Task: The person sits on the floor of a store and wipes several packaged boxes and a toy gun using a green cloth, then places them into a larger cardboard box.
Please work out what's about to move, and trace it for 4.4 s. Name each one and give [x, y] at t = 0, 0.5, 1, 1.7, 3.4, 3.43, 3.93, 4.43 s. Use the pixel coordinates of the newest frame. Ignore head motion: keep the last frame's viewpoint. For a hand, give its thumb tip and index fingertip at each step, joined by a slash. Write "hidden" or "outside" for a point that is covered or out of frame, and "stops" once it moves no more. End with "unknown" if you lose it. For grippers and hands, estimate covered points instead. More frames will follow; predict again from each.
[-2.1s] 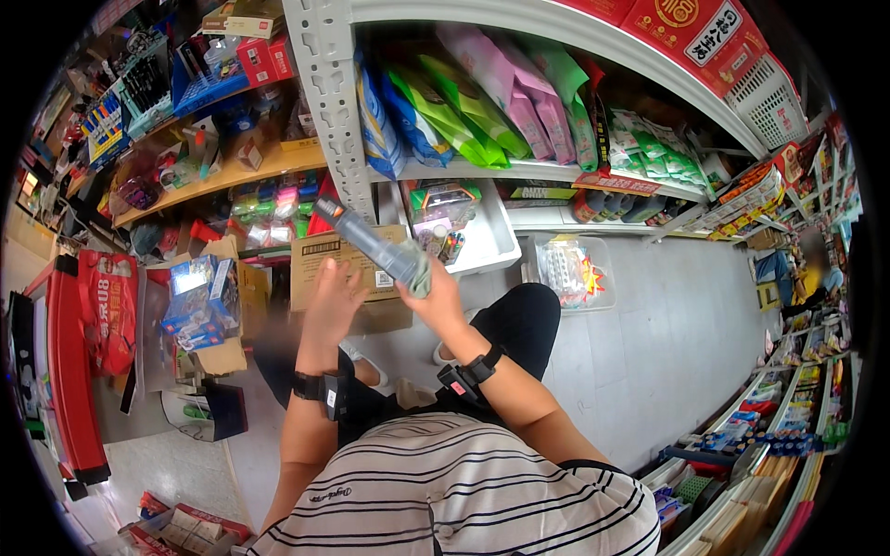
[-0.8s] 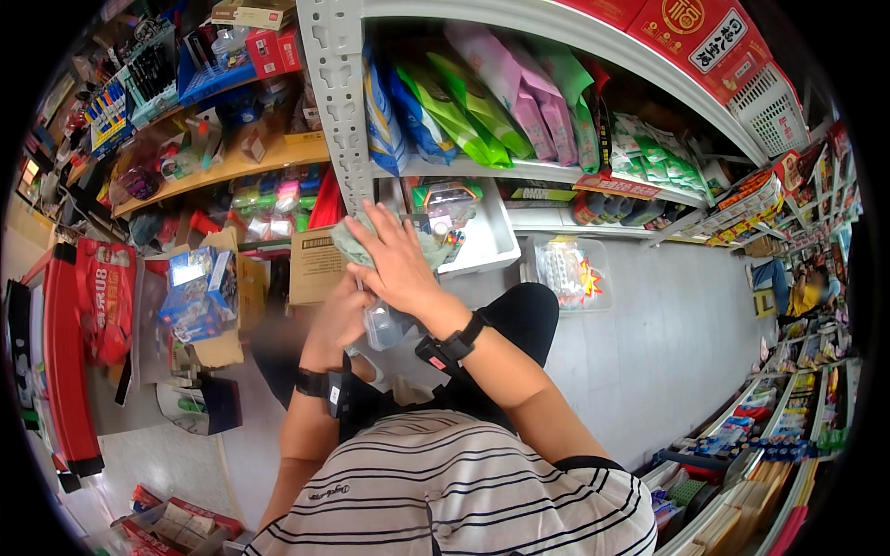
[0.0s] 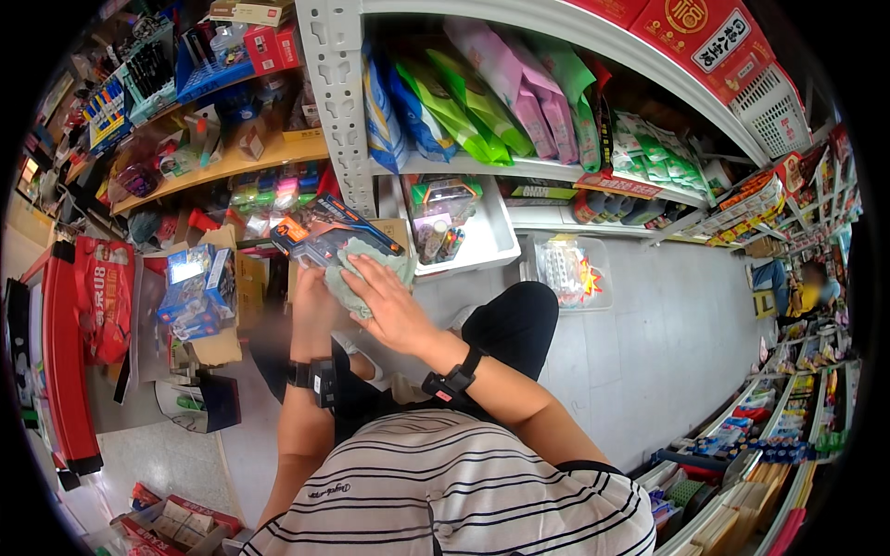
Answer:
clear plastic tool case with black-orange label: [338, 247] [337, 251] [342, 260] [343, 249] [338, 228] [342, 227] [406, 245] [503, 242]
green cloth: [362, 275] [400, 276] [383, 312] [383, 310] [424, 273] [422, 273] [464, 280] [501, 287]
left hand: [324, 270]/[321, 237] [324, 271]/[318, 240] [333, 272]/[329, 255] [329, 271]/[328, 250] [315, 242]/[315, 244] [320, 243]/[320, 244] [388, 257]/[387, 256] [441, 262]/[439, 255]
right hand: [356, 313]/[351, 269] [396, 270]/[396, 259] [382, 278]/[373, 283] [380, 279]/[373, 280] [421, 275]/[427, 255] [415, 278]/[424, 254] [419, 308]/[429, 262] [492, 283]/[509, 272]

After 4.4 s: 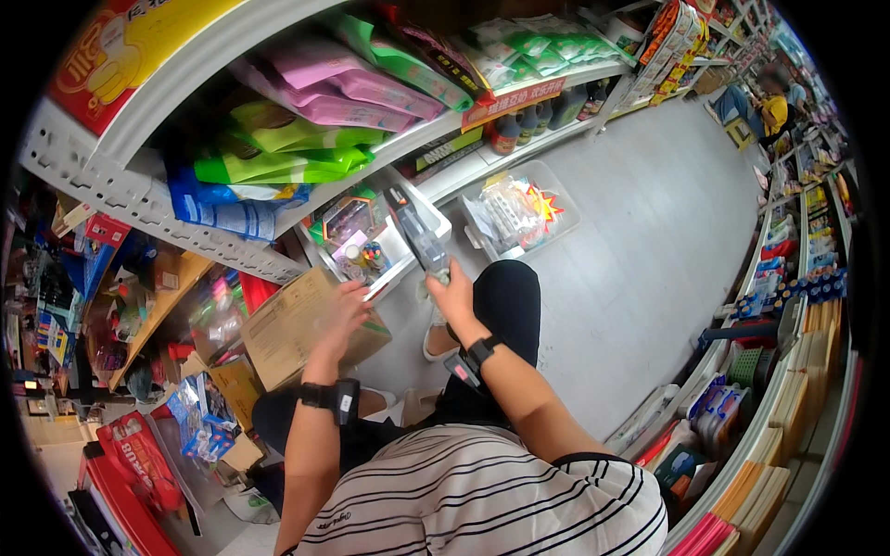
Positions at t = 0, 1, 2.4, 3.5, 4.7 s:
clear plastic tool case with black-orange label: [419, 232] [398, 191] hidden [392, 194] [392, 194]
second clear plastic tool case with black-orange label: hidden hidden [390, 208] [323, 302] [308, 297]
green cloth: [441, 275] [399, 205] [402, 223] [404, 344] [372, 362]
left hand: [359, 294]/[358, 286] [266, 350]/[267, 345] [276, 356]/[278, 349] [309, 334]/[322, 315] [295, 349]/[292, 328]
right hand: [429, 278]/[443, 256] [397, 205]/[407, 190] [398, 234]/[409, 221] [388, 310]/[375, 313] [355, 335]/[345, 337]

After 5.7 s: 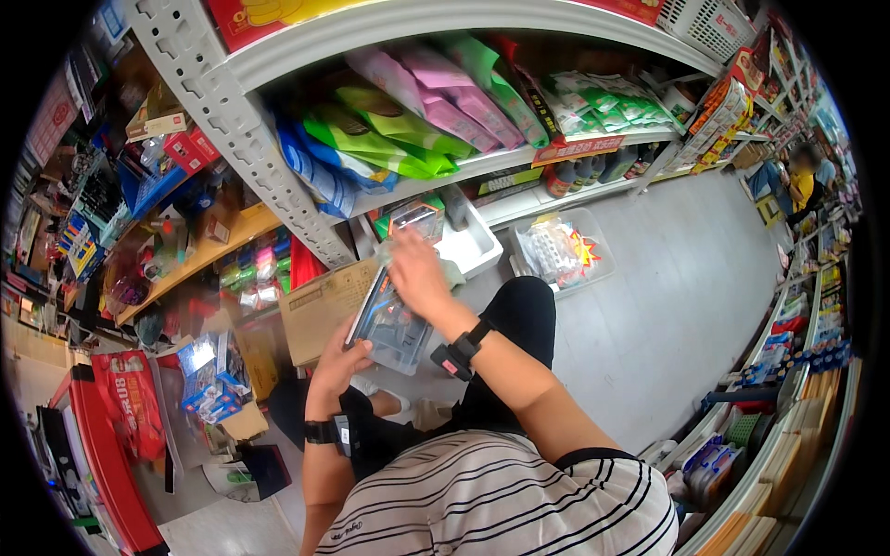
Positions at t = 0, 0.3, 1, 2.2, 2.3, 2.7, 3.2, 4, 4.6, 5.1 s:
second clear plastic tool case with black-orange label: [394, 317] [403, 327] [385, 296] [361, 276] [369, 283] [384, 304] [365, 307] [388, 286] [492, 236] [457, 212]
green cloth: [445, 272] [438, 269] [441, 265] [389, 306] [387, 306] [378, 279] [378, 284] [448, 289] [489, 292] hidden
left hand: [367, 342]/[361, 316] [379, 344]/[370, 315] [353, 331]/[349, 308] [367, 305]/[351, 278] [364, 305]/[355, 285] [360, 315]/[360, 299] [345, 319]/[352, 298] [354, 290]/[361, 280] [368, 297]/[371, 284] [319, 324]/[323, 315]
right hand: [386, 267]/[382, 256] [379, 287]/[391, 285] [402, 283]/[398, 255] [385, 322]/[386, 285] [387, 338]/[375, 301] [362, 315]/[355, 275] [388, 291]/[385, 265] [410, 338]/[410, 300] [487, 266]/[499, 257] [453, 233]/[467, 225]

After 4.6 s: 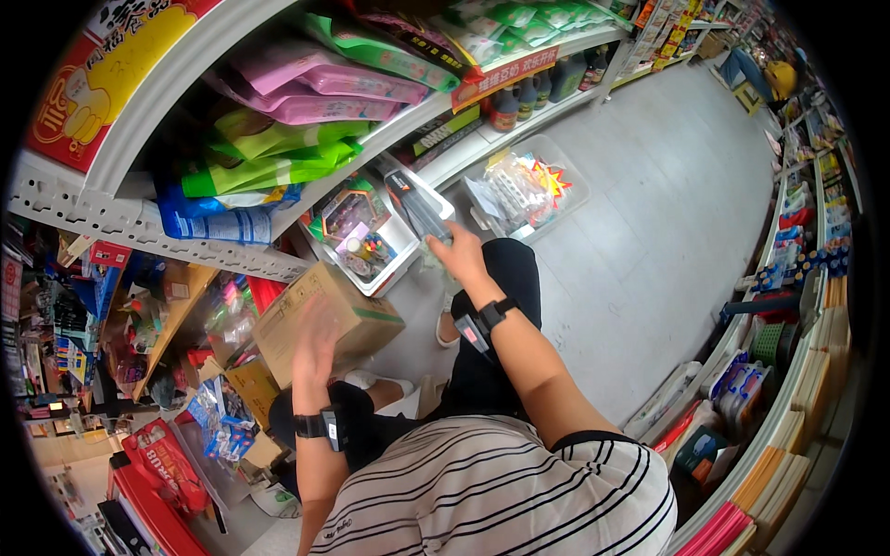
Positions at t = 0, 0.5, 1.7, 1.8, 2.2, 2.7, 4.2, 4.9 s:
second clear plastic tool case with black-orange label: [419, 208] [389, 187] [389, 194] [388, 193] [393, 185] [393, 185] hidden hidden
green cloth: [442, 264] hidden [396, 225] [395, 223] [406, 225] [395, 271] [319, 272] [290, 295]
blue tube of colored markers: [374, 252] [374, 252] [374, 252] [374, 252] [374, 252] [377, 245] [291, 379] [281, 393]
left hand: [311, 314]/[315, 297] [282, 349]/[287, 336] [282, 354]/[287, 345] [282, 354]/[287, 346] [284, 354]/[289, 345] [286, 360]/[289, 348] [334, 359]/[320, 321] [316, 350]/[294, 314]
right hand: [430, 238]/[445, 223] [395, 208]/[410, 193] [395, 211]/[398, 210] [394, 208]/[394, 205] [405, 206]/[405, 207] [380, 263]/[387, 239] [309, 252]/[291, 262] [284, 304]/[284, 274]

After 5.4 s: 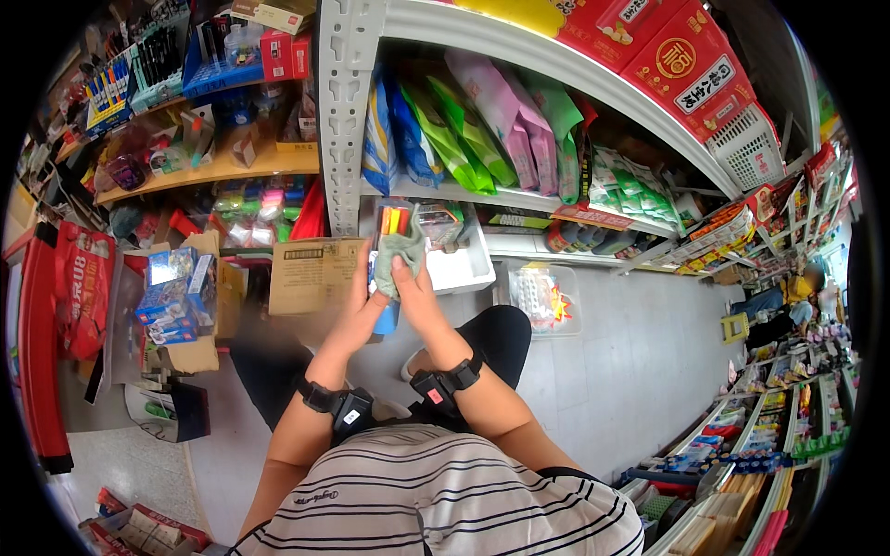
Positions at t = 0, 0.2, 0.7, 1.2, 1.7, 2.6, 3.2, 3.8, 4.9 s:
green cloth: [400, 257] [391, 270] [406, 274] [405, 295] [394, 341] [378, 297] [408, 254] [373, 287] [427, 291]
blue tube of colored markers: [391, 270] [373, 265] [342, 273] [338, 273] [334, 269] [333, 253] [374, 264] [327, 258] [406, 286]
left hand: [387, 285]/[369, 244] [362, 275]/[354, 242] [303, 259]/[332, 244] [324, 264]/[326, 244] [337, 275]/[350, 244] [346, 266]/[344, 242] [386, 295]/[368, 258] [326, 260]/[329, 250] [383, 306]/[380, 270]
right hand: [391, 260]/[399, 228] [378, 283]/[383, 251] [407, 278]/[399, 262] [381, 313]/[392, 275] [400, 283]/[376, 294] [385, 287]/[377, 273] [408, 255]/[403, 239] [368, 302]/[374, 262] [407, 298]/[418, 271]

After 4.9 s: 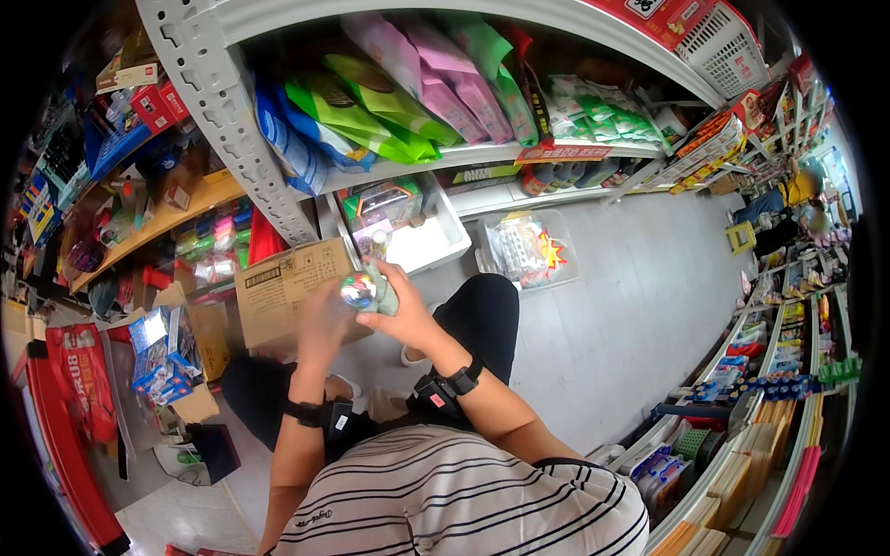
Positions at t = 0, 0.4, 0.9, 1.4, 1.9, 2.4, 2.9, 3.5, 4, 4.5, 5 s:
green cloth: [384, 291] [409, 274] [430, 231] [409, 235] [386, 237] [404, 224] [429, 264] [392, 254] [398, 265] [331, 289] [373, 259]
blue tube of colored markers: [360, 291] [388, 276] [418, 230] [402, 237] [412, 214] hidden hidden hidden hidden hidden hidden
yellow and white pencil tube: [378, 245] [378, 245] [378, 245] [378, 245] [378, 245] [383, 243] [376, 281] [351, 299] [353, 314] [343, 274] [351, 273]
left hand: [347, 314]/[332, 279] [377, 311]/[366, 277] [317, 302]/[308, 277] [296, 316]/[288, 295] [293, 318]/[284, 296] [300, 321]/[289, 298] [361, 322]/[353, 291] [346, 330]/[354, 309] [338, 334]/[358, 329] [327, 303]/[343, 288] [327, 305]/[323, 277]
right hand: [363, 305]/[370, 270] [388, 296]/[395, 257] [415, 239]/[434, 214] [398, 250]/[414, 227] [389, 251]/[383, 227] [401, 237]/[409, 211] [412, 236]/[413, 217] [370, 249]/[378, 223] [376, 261]/[371, 228] [332, 304]/[335, 258] [338, 285]/[340, 261]

